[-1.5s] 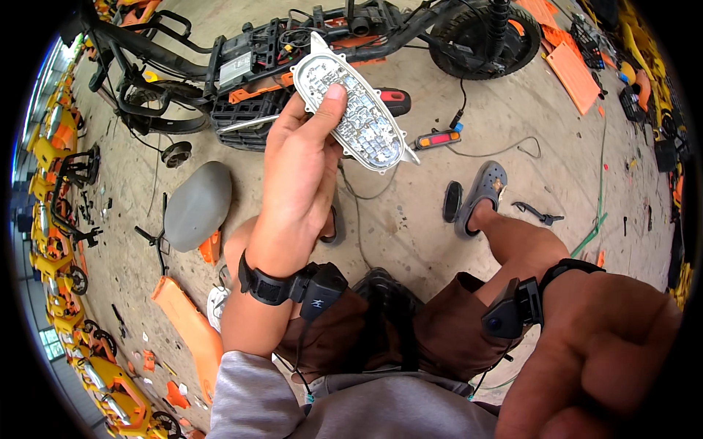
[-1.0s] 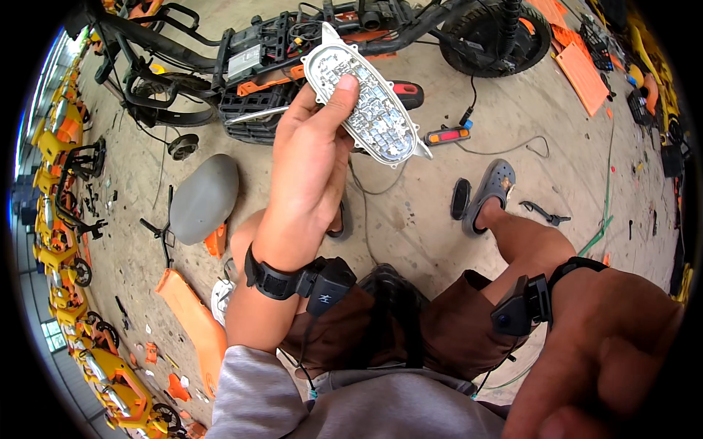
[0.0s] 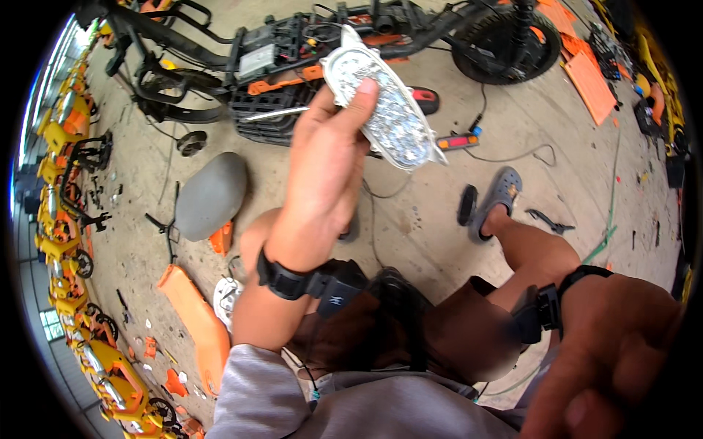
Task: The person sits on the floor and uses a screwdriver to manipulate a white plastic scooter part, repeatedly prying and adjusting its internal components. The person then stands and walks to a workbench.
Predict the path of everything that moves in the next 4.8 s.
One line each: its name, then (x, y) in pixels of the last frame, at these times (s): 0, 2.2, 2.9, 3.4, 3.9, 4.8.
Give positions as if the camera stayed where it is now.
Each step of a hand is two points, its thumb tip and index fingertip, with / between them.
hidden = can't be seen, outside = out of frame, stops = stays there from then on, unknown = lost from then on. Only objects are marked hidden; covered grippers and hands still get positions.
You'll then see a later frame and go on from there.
white plastic scooter light housing: (381, 105) (370, 103) (382, 110) (385, 111) (386, 110) (409, 138)
chrome light reflector insert: (386, 113) (375, 110) (390, 119) (391, 120) (393, 121) (410, 146)
screwdriver with red and black handle: (420, 101) (412, 96) (345, 117) (348, 116) (347, 113) (339, 108)
left hand: (366, 79)/(379, 75) (351, 76)/(369, 69) (373, 89)/(382, 85) (380, 89)/(389, 85) (371, 92)/(377, 86) (405, 133)/(406, 116)
right hand: (535, 428)/(537, 423) (521, 434)/(511, 425) outside/(375, 436) outside/(410, 434) (501, 177)/(502, 155) (424, 121)/(407, 131)

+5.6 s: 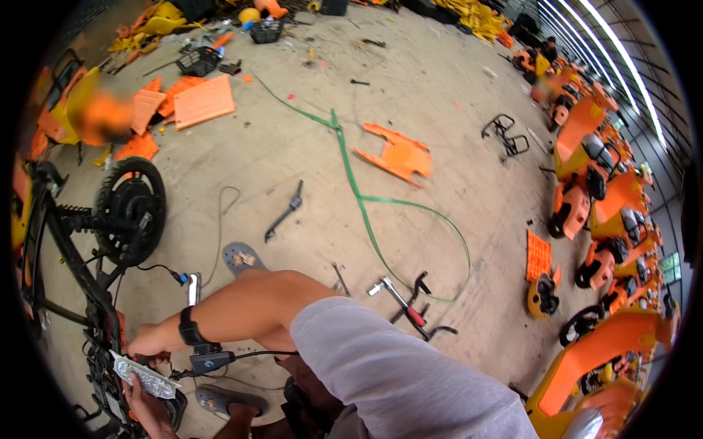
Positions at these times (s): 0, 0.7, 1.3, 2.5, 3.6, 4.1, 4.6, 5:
white plastic scooter light housing: (144, 375) (137, 378) (137, 379) (115, 384) stops
chrome light reflector insert: (148, 378) (141, 380) (142, 381) (118, 384) stops
screwdriver with red and black handle: (146, 358) (116, 344) (126, 340) (141, 377) stops
left hand: (128, 373)/(127, 364) (125, 373)/(123, 364) (126, 374)/(127, 366) (127, 398)/(103, 375) (121, 390)/(108, 374) stops
right hand: (135, 358)/(143, 362) (114, 342)/(127, 344) (102, 336)/(114, 337) (148, 396)/(112, 371) (148, 391)/(112, 370) stops

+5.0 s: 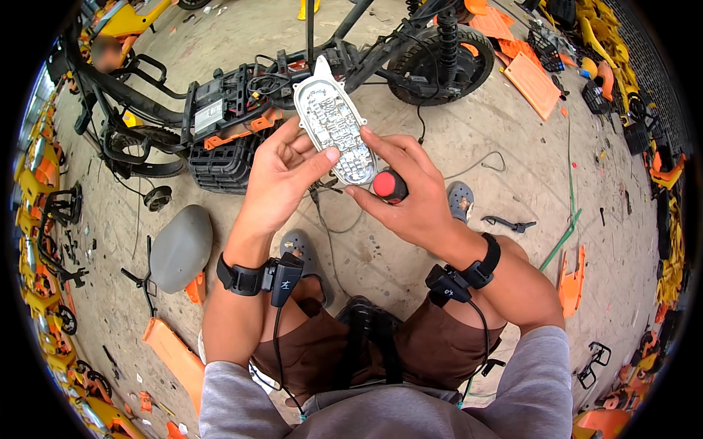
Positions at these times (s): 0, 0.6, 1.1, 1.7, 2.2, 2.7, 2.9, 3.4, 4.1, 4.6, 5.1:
white plastic scooter light housing: (335, 128) (333, 130) (338, 136) (337, 143) (341, 151) (337, 140) (340, 141) (355, 133) (360, 138) (357, 140) (336, 148)
chrome light reflector insert: (338, 133) (336, 134) (342, 140) (342, 151) (346, 157) (350, 135) (355, 132) (367, 127) (373, 128) (371, 131) (360, 141)
screwdriver with red and black handle: (390, 188) (387, 188) (386, 189) (380, 193) (387, 190) (402, 162) (406, 161) (406, 179) (404, 175) stops
left hand: (336, 150)/(333, 113) (336, 152)/(332, 117) (341, 157)/(337, 117) (337, 138)/(339, 125) (350, 144)/(344, 132) (350, 151)/(344, 124) (351, 151)/(339, 115) (357, 146)/(334, 106) (366, 160)/(342, 112) (361, 152)/(338, 116) (348, 152)/(344, 129)
right hand: (359, 189)/(364, 129) (358, 192)/(363, 129) (354, 195)/(364, 128) (356, 198)/(359, 136) (357, 206)/(364, 143) (363, 170)/(366, 136) (371, 160)/(368, 139) (387, 142)/(374, 151) (377, 146)/(375, 157) (373, 150)/(368, 150) (371, 154)/(366, 151)

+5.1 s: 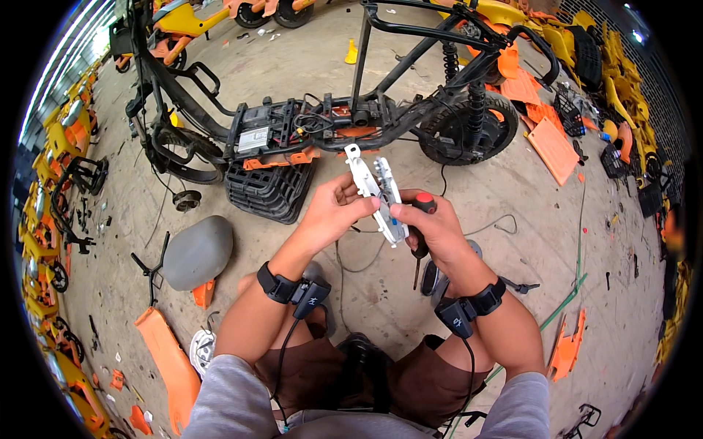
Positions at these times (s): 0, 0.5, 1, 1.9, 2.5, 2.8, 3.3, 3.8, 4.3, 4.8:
white plastic scooter light housing: (369, 194) (369, 201) (382, 198) (384, 209) (384, 216) (386, 214) (389, 204) (391, 199) (386, 203) (384, 205)
chrome light reflector insert: (390, 192) (419, 181) (421, 180) (417, 186) (410, 187) (415, 182) (420, 177) (422, 176) (417, 181) (411, 185)
screwdriver with red and black handle: (422, 224) (436, 220) (426, 237) (431, 230) (432, 226) (434, 225) (435, 223) (435, 224) (434, 225) (430, 229)
left hand: (378, 200)/(377, 179) (371, 200)/(377, 189) (388, 204)/(388, 196) (388, 205)/(384, 190) (392, 211)/(375, 187) (393, 199)/(370, 176) (383, 207)/(390, 188) (391, 213)/(387, 205) (388, 217)/(390, 207) (379, 217)/(383, 213)
right hand: (397, 205)/(393, 201) (422, 188)/(412, 192) (433, 178)/(413, 187) (423, 187)/(414, 193) (414, 191)/(410, 192) (417, 189)/(415, 190) (425, 183)/(417, 188) (427, 182)/(419, 186) (423, 186)/(415, 190) (416, 191)/(409, 191)

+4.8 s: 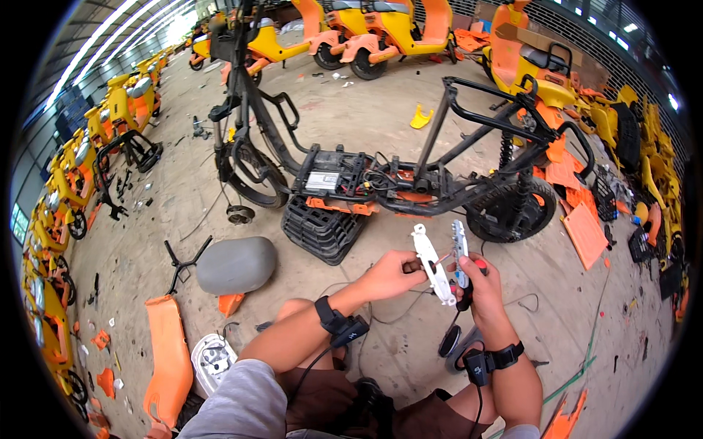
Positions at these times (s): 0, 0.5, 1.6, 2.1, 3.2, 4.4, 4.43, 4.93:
white plastic scooter light housing: (433, 264) (419, 259) (433, 257) (435, 256) (439, 259) (430, 268) (429, 268) (426, 275)
chrome light reflector insert: (459, 252) (446, 245) (450, 253) (450, 254) (449, 258) (433, 269) (433, 269) (427, 277)
left hand: (427, 274)/(429, 272) (414, 270)/(418, 256) (432, 274)/(436, 263) (432, 274)/(433, 270) (445, 278)/(441, 275) (434, 271)/(435, 269) (433, 271)/(435, 269) (441, 273)/(437, 277)
right hand: (463, 258)/(456, 257) (451, 257)/(445, 256) (448, 275)/(454, 264) (446, 278)/(451, 268) (435, 289)/(451, 273) (442, 280)/(446, 274) (442, 279)/(446, 274) (436, 284)/(440, 287)

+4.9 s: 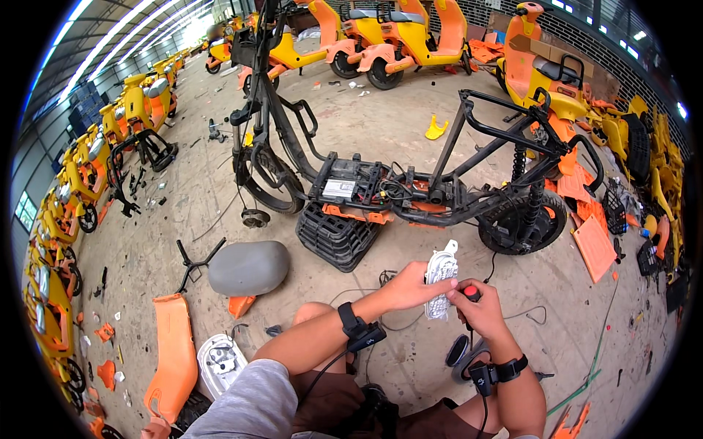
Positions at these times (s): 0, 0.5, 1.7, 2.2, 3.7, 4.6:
left hand: (454, 282)/(450, 285) (454, 287)/(451, 290) (447, 271)/(445, 272) (443, 268)/(441, 268) (443, 279)/(445, 268) (445, 278)/(446, 274)
right hand: (449, 293)/(453, 296) (446, 296)/(449, 300) (436, 300)/(442, 309) (434, 304)/(437, 306) (438, 303)/(444, 312) (441, 304)/(451, 316)

